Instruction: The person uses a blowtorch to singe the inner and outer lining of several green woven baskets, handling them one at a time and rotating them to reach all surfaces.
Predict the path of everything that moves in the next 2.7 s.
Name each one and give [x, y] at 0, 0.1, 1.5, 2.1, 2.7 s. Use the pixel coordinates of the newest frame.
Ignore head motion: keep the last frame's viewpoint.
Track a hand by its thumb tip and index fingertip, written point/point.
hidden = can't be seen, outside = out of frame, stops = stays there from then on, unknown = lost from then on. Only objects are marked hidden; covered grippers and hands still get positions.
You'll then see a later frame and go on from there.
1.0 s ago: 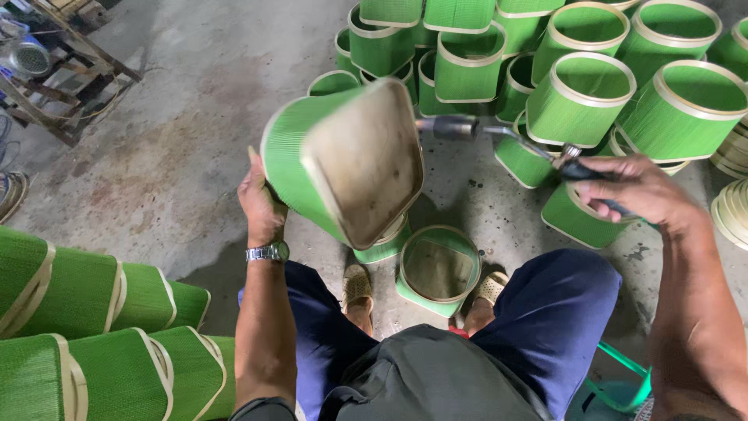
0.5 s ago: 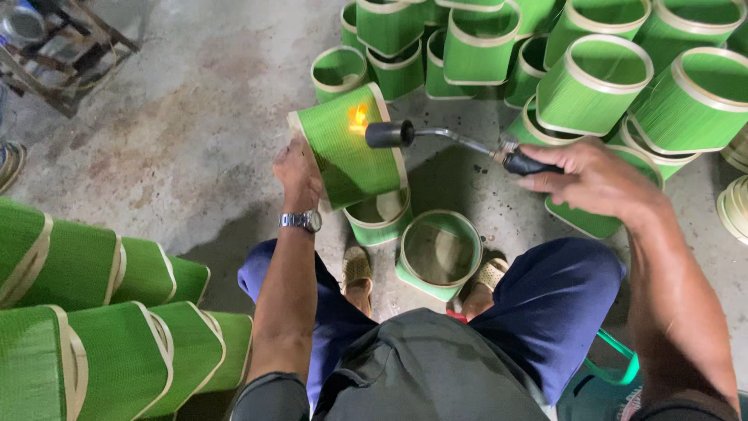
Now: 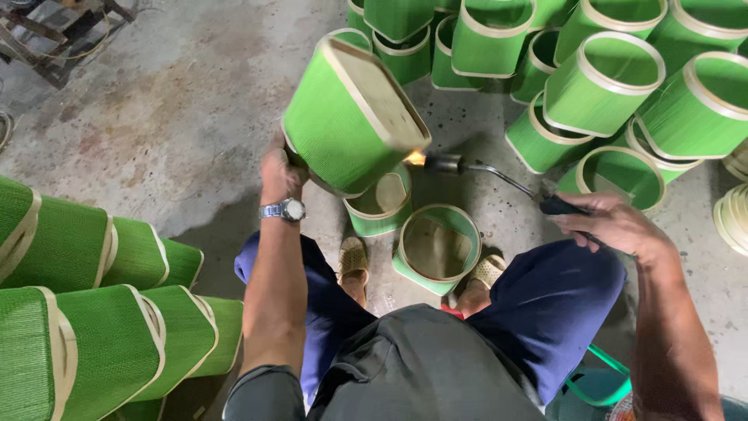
green woven basket: [353, 115] [356, 119] [402, 141] [380, 138] [381, 126]
gas blowtorch with black handle: [514, 184] [531, 172] [441, 155] [488, 112] [475, 121]
left hand: [279, 129]/[289, 124] [277, 115]/[288, 108] [386, 207]/[383, 201] [374, 198]/[372, 193] [378, 192]/[374, 189]
right hand: [561, 222]/[553, 196] [574, 213]/[563, 190] [491, 190]/[485, 169] [540, 160]/[536, 120] [516, 162]/[512, 123]

